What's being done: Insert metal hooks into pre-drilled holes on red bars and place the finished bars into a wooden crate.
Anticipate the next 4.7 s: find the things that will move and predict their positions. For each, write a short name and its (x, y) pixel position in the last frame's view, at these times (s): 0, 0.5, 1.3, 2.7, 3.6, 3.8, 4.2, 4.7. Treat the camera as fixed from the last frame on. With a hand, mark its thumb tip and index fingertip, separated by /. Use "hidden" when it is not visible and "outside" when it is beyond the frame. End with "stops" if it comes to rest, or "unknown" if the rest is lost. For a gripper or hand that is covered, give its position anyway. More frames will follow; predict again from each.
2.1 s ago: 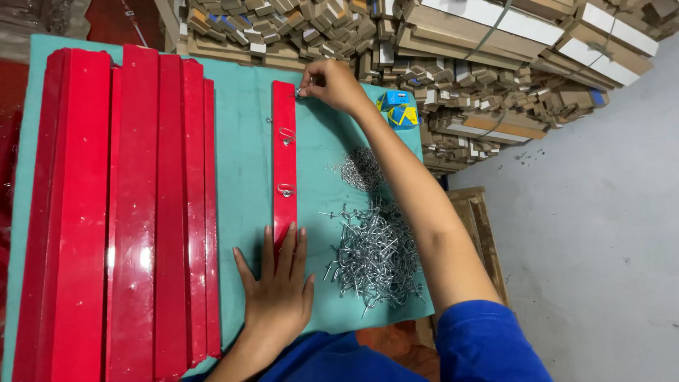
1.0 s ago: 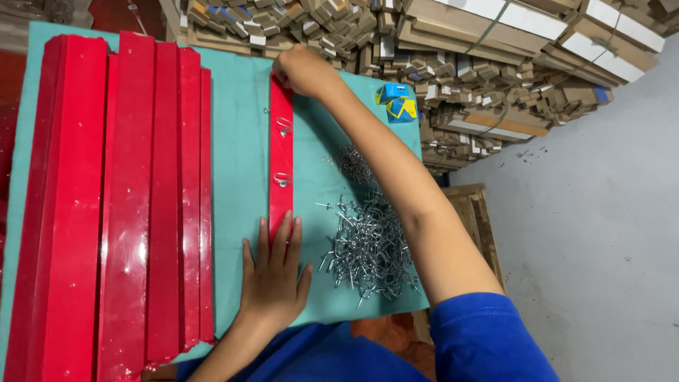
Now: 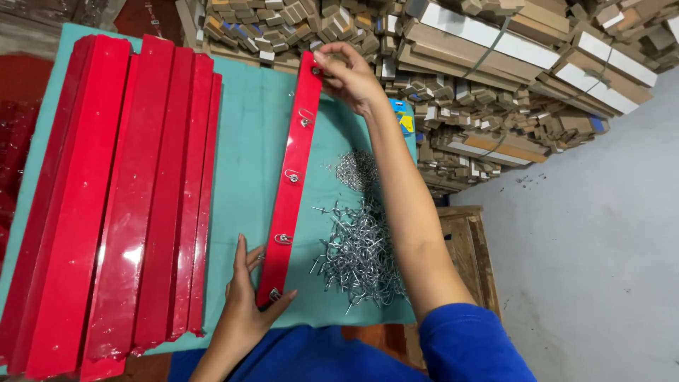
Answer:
red bar with metal hooks: (292, 176) (321, 171) (395, 241) (536, 331) (451, 290) (449, 295) (448, 291) (452, 296)
metal hook: (316, 71) (402, 75) (533, 238) (652, 351) hidden hidden hidden hidden
left hand: (295, 294)/(240, 237) (286, 287)/(234, 224) (289, 313)/(273, 254) (497, 370)/(497, 331) (436, 297)/(428, 280) (435, 298)/(426, 279) (433, 298)/(424, 281) (440, 304)/(432, 288)
right hand: (317, 55)/(323, 54) (378, 111)/(387, 73) (484, 232)/(496, 221) (560, 343)/(597, 337) (440, 322)/(440, 312) (432, 316)/(432, 307) (424, 320)/(420, 314) (436, 324)/(432, 312)

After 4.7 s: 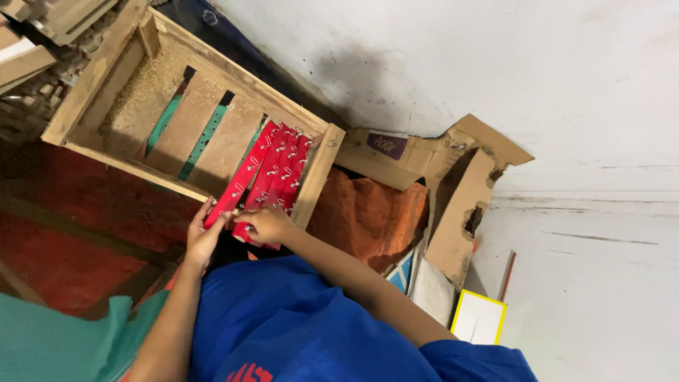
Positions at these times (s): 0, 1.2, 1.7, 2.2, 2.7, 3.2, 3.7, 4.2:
red bar with metal hooks: (244, 173) (249, 176) (255, 175) (252, 176) (239, 187) stops
left hand: (230, 211)/(212, 196) (243, 213)/(225, 197) (228, 209)/(227, 198) (215, 202)/(217, 199) (211, 270)/(202, 258) outside outside unknown
right hand: (247, 232)/(236, 221) (253, 238)/(243, 221) (255, 241)/(255, 217) (239, 249)/(254, 211) (222, 275)/(212, 258) outside outside unknown

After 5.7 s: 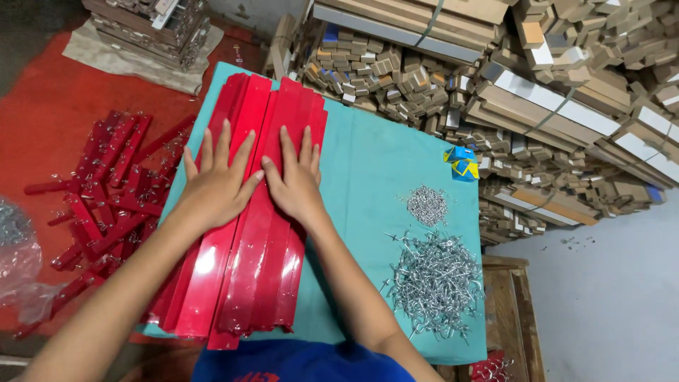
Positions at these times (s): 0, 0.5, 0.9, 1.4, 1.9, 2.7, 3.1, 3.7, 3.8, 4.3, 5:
plain red bar: hidden hidden (301, 203) (306, 204) (323, 199) (332, 205) stops
left hand: (260, 175)/(252, 135) (261, 179)/(258, 145) (279, 184)/(273, 153) (300, 188)/(296, 154) (306, 205)/(305, 163) (305, 206)/(307, 162) (305, 205)/(307, 161) (312, 207)/(316, 170) (316, 211)/(319, 174) (351, 201)/(369, 164) (339, 206)/(345, 170)
right hand: (265, 161)/(282, 129) (270, 166)/(277, 134) (284, 167)/(291, 134) (306, 164)/(324, 134) (310, 164)/(342, 139) (336, 166)/(348, 151) (346, 167)/(352, 158) (342, 158)/(352, 151) (345, 156)/(355, 145) (375, 155)/(416, 141) (363, 163)/(355, 152)

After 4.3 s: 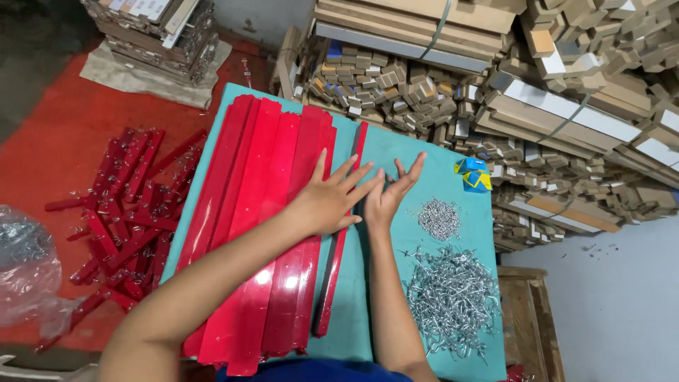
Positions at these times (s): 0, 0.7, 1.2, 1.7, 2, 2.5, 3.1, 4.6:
plain red bar: (343, 225) (341, 225) (336, 221) (337, 219) (356, 226) (359, 237) stops
left hand: (358, 219)/(377, 180) (347, 223)/(352, 186) (339, 234)/(346, 202) (336, 232)/(347, 196) (341, 199)/(350, 165) (300, 147)/(280, 115) (268, 134)/(225, 112) (236, 174)/(225, 146)
right hand: (383, 171)/(425, 156) (370, 177)/(363, 167) (360, 174)/(356, 165) (352, 176)/(351, 174) (368, 179)/(380, 173) (350, 185)/(379, 160) (274, 201)/(290, 160) (302, 208)/(319, 173)

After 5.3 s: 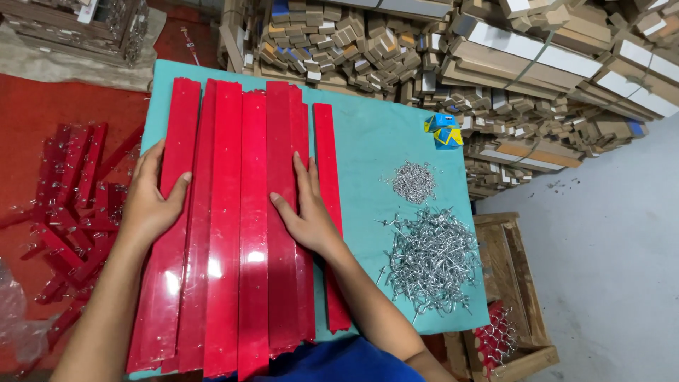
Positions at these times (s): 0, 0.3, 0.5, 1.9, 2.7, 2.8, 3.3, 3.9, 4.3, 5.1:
stack of red bars: (231, 220) (234, 220) (233, 220) (229, 201) stops
left hand: (185, 174)/(164, 139) (191, 181)/(169, 146) (191, 176)/(169, 147) (300, 173)/(289, 118) (329, 238)/(342, 179) (328, 233)/(347, 179) (340, 199)/(337, 182) (337, 182)/(343, 151) (335, 177)/(334, 133) (333, 168)/(331, 131)
right hand: (273, 195)/(297, 153) (274, 194)/(294, 152) (273, 193)/(292, 152) (379, 168)/(377, 159) (409, 180)/(411, 177) (413, 177)/(415, 176) (419, 158)/(419, 159) (418, 162)/(419, 158) (412, 156)/(413, 158) (419, 163)/(420, 163)

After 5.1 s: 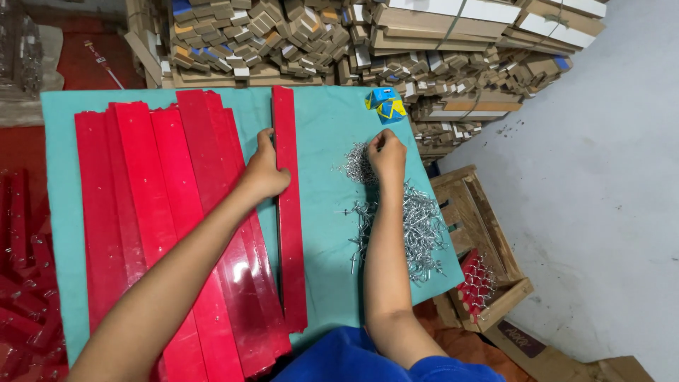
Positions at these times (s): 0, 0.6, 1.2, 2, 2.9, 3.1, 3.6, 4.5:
plain red bar: (290, 206) (296, 210) (296, 222) stops
small metal screw eye: (369, 146) (366, 146) (371, 135) (290, 137) (289, 136) (288, 137) (283, 135) (281, 137)
left hand: (284, 172)/(273, 133) (302, 166)/(291, 164) (303, 193)/(281, 182) (299, 184)/(281, 180) (300, 186)/(280, 186) (298, 188)/(281, 185) stops
right hand: (372, 145)/(374, 144) (368, 146)/(369, 148) (371, 136)/(371, 137) (291, 137)/(295, 131) (290, 138)/(292, 137) (289, 139)/(293, 141) (284, 137)/(281, 133) (289, 140)/(280, 136)

